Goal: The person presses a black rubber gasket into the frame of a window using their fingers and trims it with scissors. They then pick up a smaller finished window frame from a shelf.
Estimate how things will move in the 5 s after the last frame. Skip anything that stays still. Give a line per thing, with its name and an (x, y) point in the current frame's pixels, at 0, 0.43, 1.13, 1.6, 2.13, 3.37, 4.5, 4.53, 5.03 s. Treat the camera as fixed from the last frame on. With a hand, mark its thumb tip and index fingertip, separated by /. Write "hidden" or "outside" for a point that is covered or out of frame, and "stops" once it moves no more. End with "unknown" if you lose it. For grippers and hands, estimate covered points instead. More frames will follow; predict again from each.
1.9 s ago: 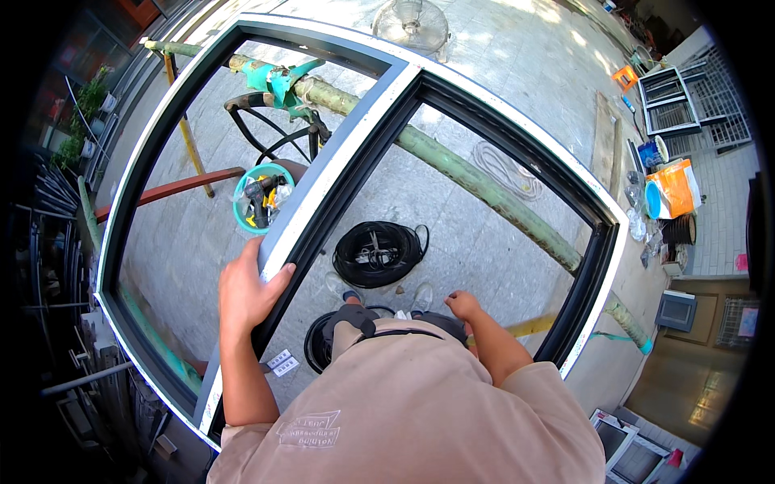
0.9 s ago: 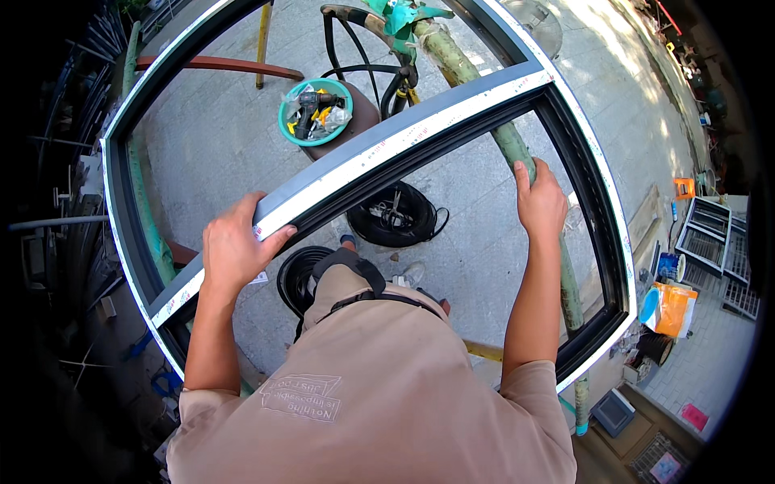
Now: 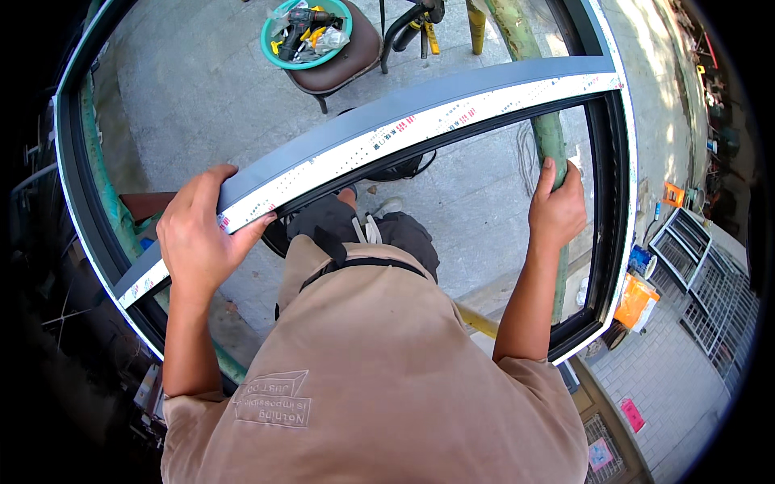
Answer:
large white and grey window frame with crossbar: (357, 145) (289, 178) (262, 184) (301, 152) (293, 148) (216, 147) (191, 151) stops
left hand: (263, 217)/(230, 173) (278, 201)/(227, 178) (289, 201)/(235, 181) (255, 201)/(203, 189) (250, 200)/(202, 179) (206, 128)/(199, 146) (191, 123)/(193, 133) stops
right hand: (550, 163)/(569, 166) (543, 143)/(550, 129) (532, 143)/(535, 135) (522, 151)/(524, 145) (499, 46)/(498, 40) (508, 5)/outside outside stops

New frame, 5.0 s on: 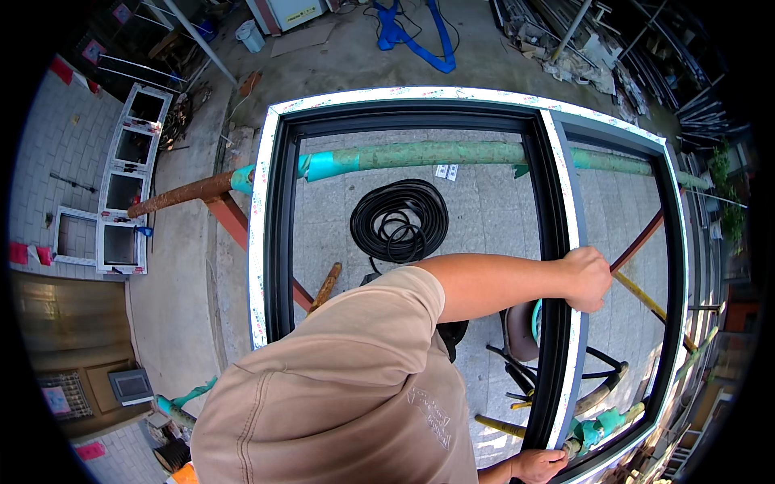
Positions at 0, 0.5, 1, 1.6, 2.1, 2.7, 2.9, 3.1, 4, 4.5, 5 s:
large white and grey window frame with crossbar: (572, 266) (575, 279) (575, 278) (574, 281) (570, 280) (569, 280) (563, 282) (557, 291) (568, 313) stops
left hand: (595, 303)/(585, 290) (594, 303)/(584, 290) (596, 306)/(587, 291) (596, 305)/(587, 293) (596, 305)/(588, 293) (597, 301)/(589, 292) (587, 271)/(594, 267) (519, 143)/(526, 132) (463, 109)/(465, 78) (469, 107)/(463, 77) (476, 109)/(463, 83)
right hand: (569, 454)/(572, 454) (566, 456)/(567, 456) (564, 458)/(563, 458) (561, 459)/(561, 458) (560, 461)/(559, 459) (560, 459)/(560, 458) (560, 457)/(560, 458) (558, 459)/(558, 457) stops

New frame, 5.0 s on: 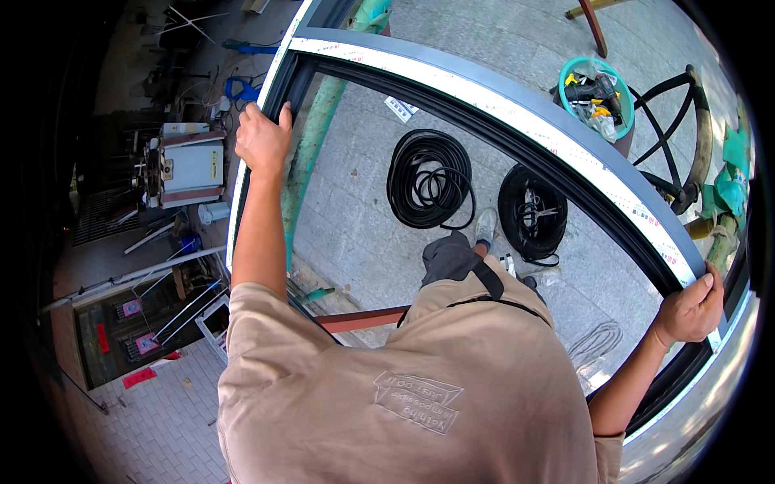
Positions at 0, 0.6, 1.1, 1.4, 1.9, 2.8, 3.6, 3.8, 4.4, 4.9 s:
large white and grey window frame with crossbar: (529, 123) (529, 121) (527, 120) (528, 119) (528, 118) (514, 107) (499, 101) (496, 100) (488, 95) (497, 97)
left hand: (286, 106)/(258, 113) (275, 99)/(258, 110) (286, 107)/(260, 104) (285, 108)/(261, 105) (274, 104)/(261, 97) (261, 98)/(266, 91) (265, 97)/(270, 87) (267, 97)/(270, 87) (285, 99)/(272, 84) (299, 92)/(273, 88)

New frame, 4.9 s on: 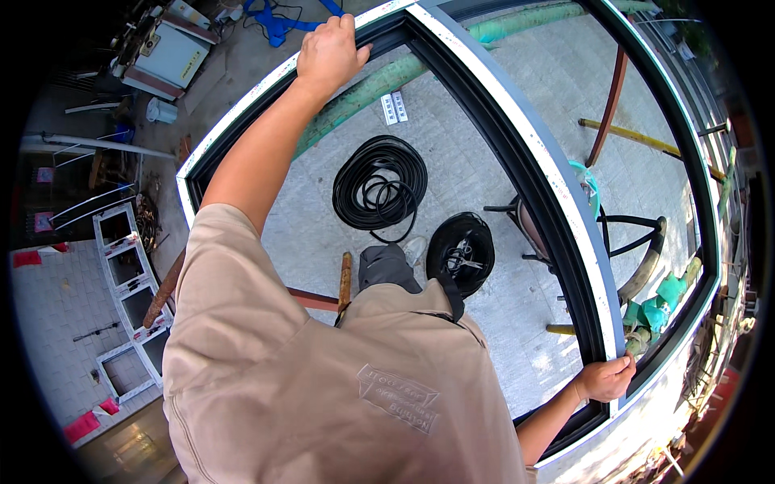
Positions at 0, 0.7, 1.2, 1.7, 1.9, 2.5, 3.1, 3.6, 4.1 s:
large white and grey window frame with crossbar: (551, 175) (556, 173) (558, 169) (563, 161) (562, 163) (561, 165) (562, 166) (559, 165) (640, 384)
left hand: (368, 47)/(349, 26) (389, 38)/(362, 24) (390, 38)/(362, 24) (375, 42)/(370, 20) (367, 42)/(368, 18) (372, 37)/(373, 13) (372, 43)/(374, 13) (381, 43)/(371, 13) (391, 52)/(386, 23)

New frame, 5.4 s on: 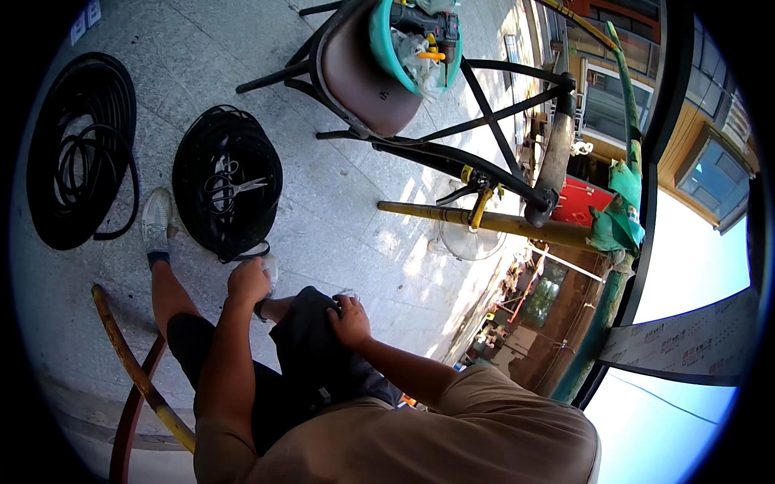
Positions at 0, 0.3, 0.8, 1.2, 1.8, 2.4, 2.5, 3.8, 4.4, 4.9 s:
left hand: (265, 270)/(260, 262) (264, 266)/(260, 258) (259, 287)/(254, 281) (243, 295)/(237, 293) (255, 274)/(247, 271) (379, 272)/(368, 271) (388, 275)/(378, 272) (503, 261)/(499, 259) (502, 269)/(499, 268) (507, 264)/(505, 264)
right hand: (330, 310)/(336, 299) (320, 310)/(325, 303) (330, 335)/(333, 328) (342, 349)/(345, 347) (355, 353)/(354, 354) (362, 385)/(354, 389) (371, 397)/(365, 402) (466, 330)/(462, 329) (469, 319)/(466, 319) (496, 309)/(494, 309)

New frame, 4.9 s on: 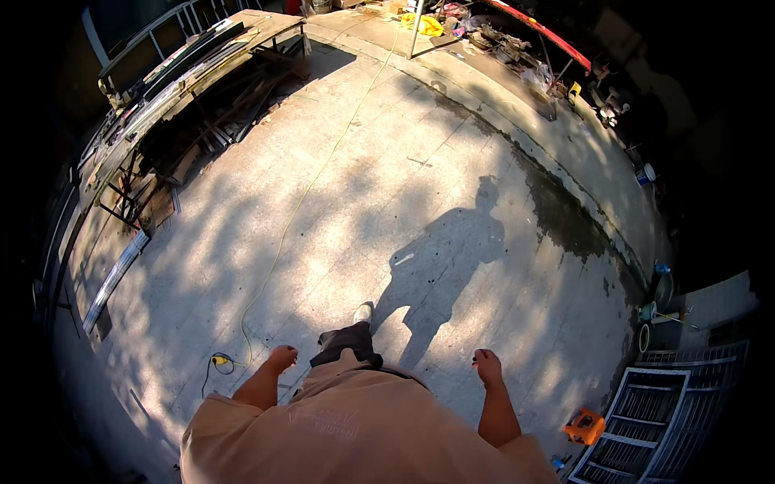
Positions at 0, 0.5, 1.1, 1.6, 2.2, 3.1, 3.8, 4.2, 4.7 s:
left hand: (300, 353)/(301, 359) (333, 213)/(333, 217) (362, 207)/(361, 215) (339, 63)/(338, 67) (343, 80)/(343, 84) (317, 43)/(319, 46) (263, 17)/(264, 20) (271, 25)/(272, 27) (243, 27)/(245, 29)
right hand: (480, 353)/(478, 356) (471, 330)/(473, 336) (471, 104)/(471, 109) (462, 135)/(464, 141) (393, 16)/(392, 19) (360, 7)/(361, 9) (335, 11)/(337, 13) (301, 1)/(303, 2) (270, 3)/(271, 4)

